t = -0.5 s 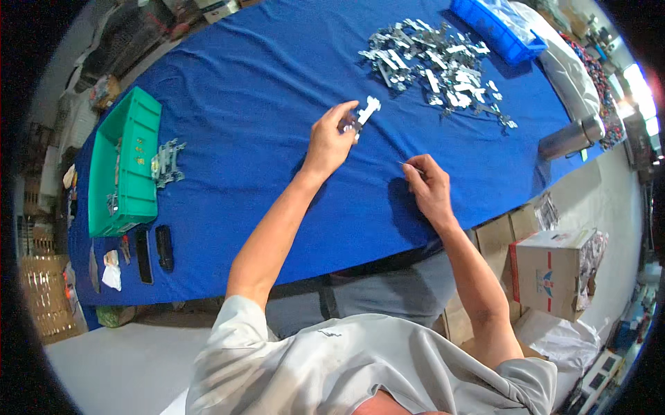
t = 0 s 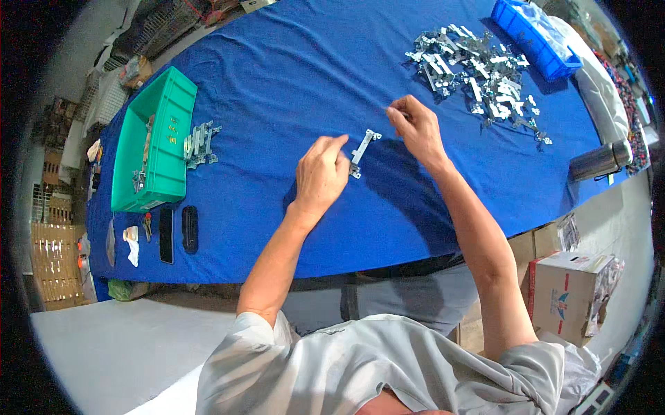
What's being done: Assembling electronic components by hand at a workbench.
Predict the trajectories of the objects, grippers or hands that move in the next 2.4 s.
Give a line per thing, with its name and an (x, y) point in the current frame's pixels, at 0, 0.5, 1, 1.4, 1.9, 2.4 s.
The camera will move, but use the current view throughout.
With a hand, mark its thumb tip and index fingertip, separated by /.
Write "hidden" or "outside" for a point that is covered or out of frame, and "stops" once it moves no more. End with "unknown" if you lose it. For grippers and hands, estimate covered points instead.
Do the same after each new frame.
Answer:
thin metal pin: hidden (388, 116) (381, 119) (380, 120) stops
left hand: (344, 154)/(347, 140) (357, 122)/(362, 115) stops
right hand: (390, 110)/(394, 111) (385, 116)/(388, 113) (383, 122)/(386, 119) (379, 123)/(382, 120) (373, 124)/(378, 121) (373, 124)/(378, 121)

